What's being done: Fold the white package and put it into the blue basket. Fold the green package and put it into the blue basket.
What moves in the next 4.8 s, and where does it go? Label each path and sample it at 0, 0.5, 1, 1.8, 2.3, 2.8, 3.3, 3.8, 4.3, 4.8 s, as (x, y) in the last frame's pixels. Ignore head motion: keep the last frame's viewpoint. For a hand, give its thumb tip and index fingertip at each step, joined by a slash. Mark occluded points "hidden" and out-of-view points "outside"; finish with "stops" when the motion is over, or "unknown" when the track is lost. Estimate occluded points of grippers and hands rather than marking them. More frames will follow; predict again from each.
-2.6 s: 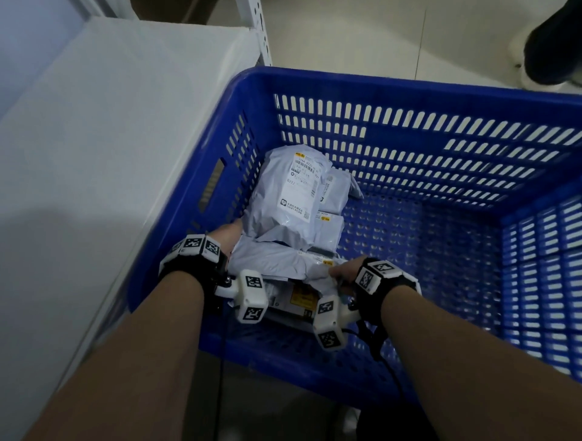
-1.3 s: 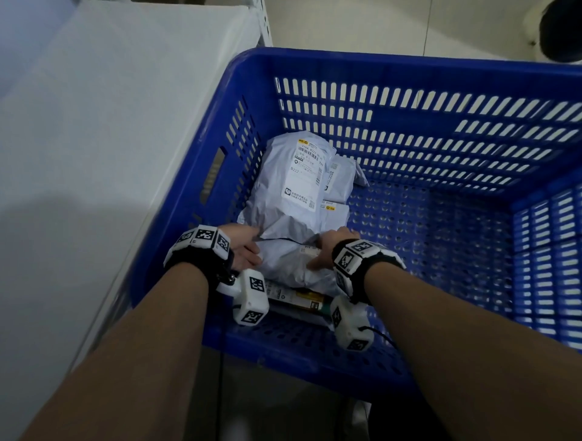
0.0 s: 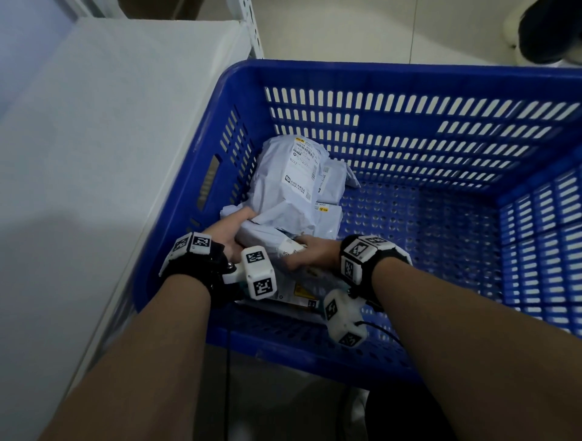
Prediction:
white plastic mailer package: (271, 244) (274, 249) (271, 251) (285, 256) (283, 255) (304, 276) hidden hidden hidden hidden
left hand: (264, 221)/(269, 233) (257, 214)/(261, 233) (252, 234)/(257, 244) (247, 210)/(257, 240) (251, 213)/(260, 238) (184, 160)/(210, 197) outside outside unknown
right hand: (282, 272)/(285, 256) (279, 251)/(297, 242) (288, 270)/(307, 236) (307, 240)/(308, 253) (316, 248)/(313, 249) (330, 157)/(322, 168) outside unknown

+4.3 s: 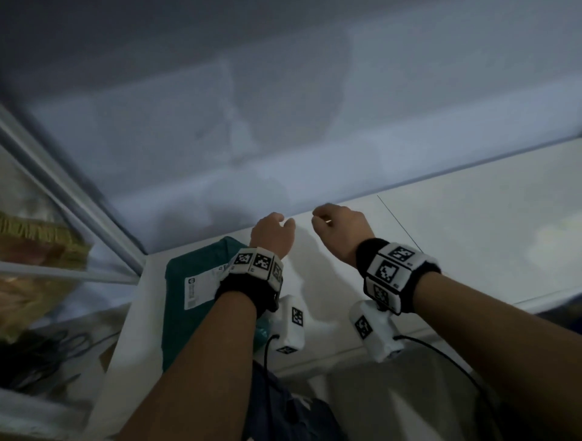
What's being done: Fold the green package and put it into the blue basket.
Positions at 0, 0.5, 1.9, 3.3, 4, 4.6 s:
green mailer package with white label: (200, 298) (220, 292) (316, 275) (338, 288) stops
left hand: (289, 219)/(283, 219) (231, 242)/(220, 249) (269, 249)/(269, 257) (339, 262)/(328, 244) (326, 257)/(312, 245) (327, 259)/(313, 241)
right hand: (315, 217)/(313, 216) (315, 214)/(310, 222) (337, 246)/(345, 236) (342, 253)/(339, 234) (335, 248)/(334, 233) (334, 257)/(334, 237)

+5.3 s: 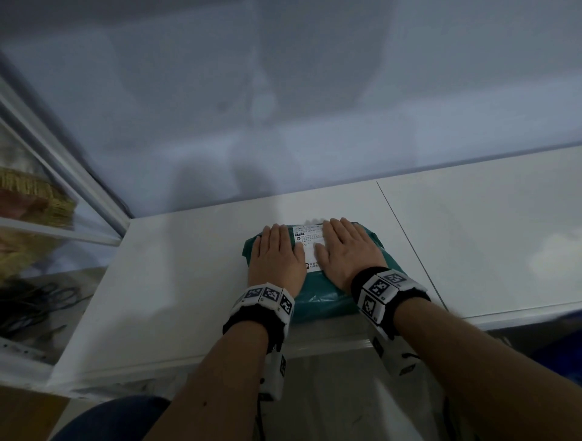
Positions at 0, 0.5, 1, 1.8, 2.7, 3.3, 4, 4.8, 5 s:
green mailer package with white label: (316, 273) (315, 271) (316, 271) (317, 270) (318, 271) (320, 269) (322, 271) (322, 261) (322, 252)
left hand: (296, 241)/(280, 223) (281, 240)/(264, 224) (273, 239)/(256, 225) (264, 240)/(264, 235) (264, 238)/(273, 254) (270, 232)/(283, 252) (267, 239)/(279, 258) (273, 223)/(283, 246) (293, 224)/(283, 232)
right hand: (318, 241)/(326, 219) (331, 237)/(342, 217) (332, 236)/(353, 216) (340, 236)/(359, 217) (345, 236)/(350, 237) (346, 237)/(347, 246) (354, 233)/(350, 244) (360, 227)/(355, 234) (360, 219)/(357, 223)

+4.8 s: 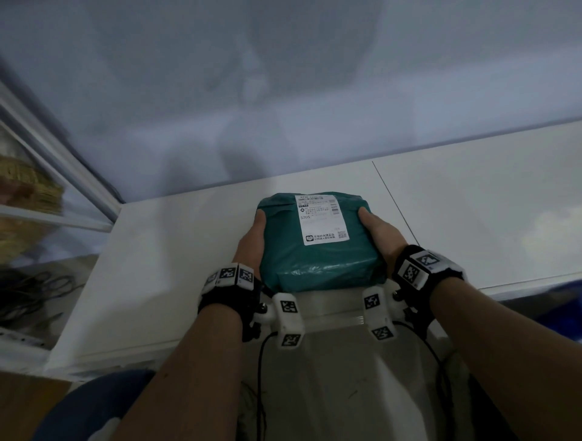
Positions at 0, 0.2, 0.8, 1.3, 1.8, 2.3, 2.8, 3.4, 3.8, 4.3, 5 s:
green mailer package with white label: (318, 241) (318, 232) (317, 216) (318, 234) (315, 220) (317, 221) (320, 228) (321, 239) (320, 230) (316, 220) (319, 227)
left hand: (267, 203)/(278, 227) (288, 203)/(278, 213) (300, 227)/(272, 194) (286, 220)/(283, 206) (277, 191)/(270, 190) (277, 188)/(271, 191) (303, 223)/(291, 206) (307, 218)/(288, 219) (297, 205)/(289, 203) (249, 186)/(249, 183) (256, 163)/(231, 147)
right hand: (356, 205)/(350, 214) (356, 197)/(352, 203) (357, 185)/(367, 186) (347, 200)/(350, 191) (354, 169)/(356, 162) (357, 168)/(358, 166) (323, 218)/(350, 166) (328, 214)/(330, 208) (335, 197)/(338, 188) (384, 171)/(386, 176) (357, 168)/(385, 129)

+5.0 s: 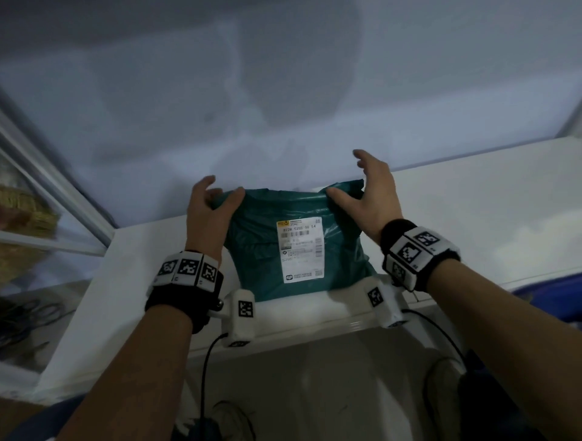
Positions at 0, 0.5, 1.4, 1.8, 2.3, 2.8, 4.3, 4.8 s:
green mailer package with white label: (298, 243) (298, 246) (295, 250) (296, 251) (296, 250) (295, 249) (297, 253) (298, 255)
left hand: (240, 187)/(219, 175) (289, 209)/(269, 174) (260, 271)/(265, 245) (269, 246)/(265, 232) (262, 235)/(261, 232) (250, 228)/(247, 218) (280, 230)/(271, 237) (270, 234)/(260, 241)
right hand: (328, 190)/(352, 156) (293, 234)/(295, 190) (326, 248)/(330, 221) (318, 242)/(319, 231) (321, 224)/(325, 217) (321, 214)/(326, 210) (326, 215)/(332, 216) (328, 208)/(340, 201)

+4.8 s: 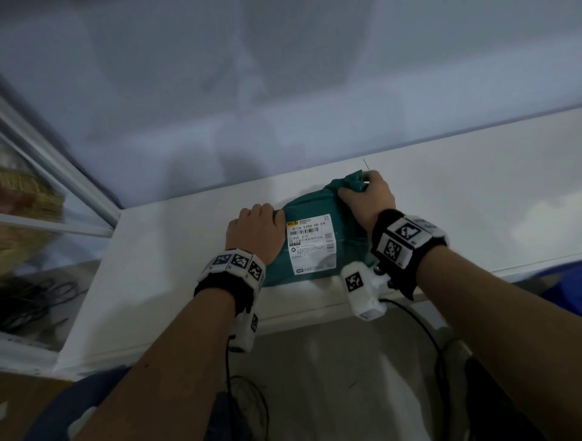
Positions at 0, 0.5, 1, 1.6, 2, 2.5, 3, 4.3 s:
left hand: (279, 215)/(269, 222) (273, 231)/(266, 204) (275, 216)/(267, 222) (271, 209)/(265, 220) (262, 209)/(265, 221) (258, 212)/(265, 224) (260, 216)/(266, 237) (252, 222)/(262, 223)
right hand: (341, 187)/(354, 179) (268, 214)/(257, 191) (286, 209)/(292, 217) (344, 193)/(346, 210) (353, 194)/(347, 212) (350, 202)/(347, 216) (351, 198)/(346, 221) (336, 201)/(328, 209)

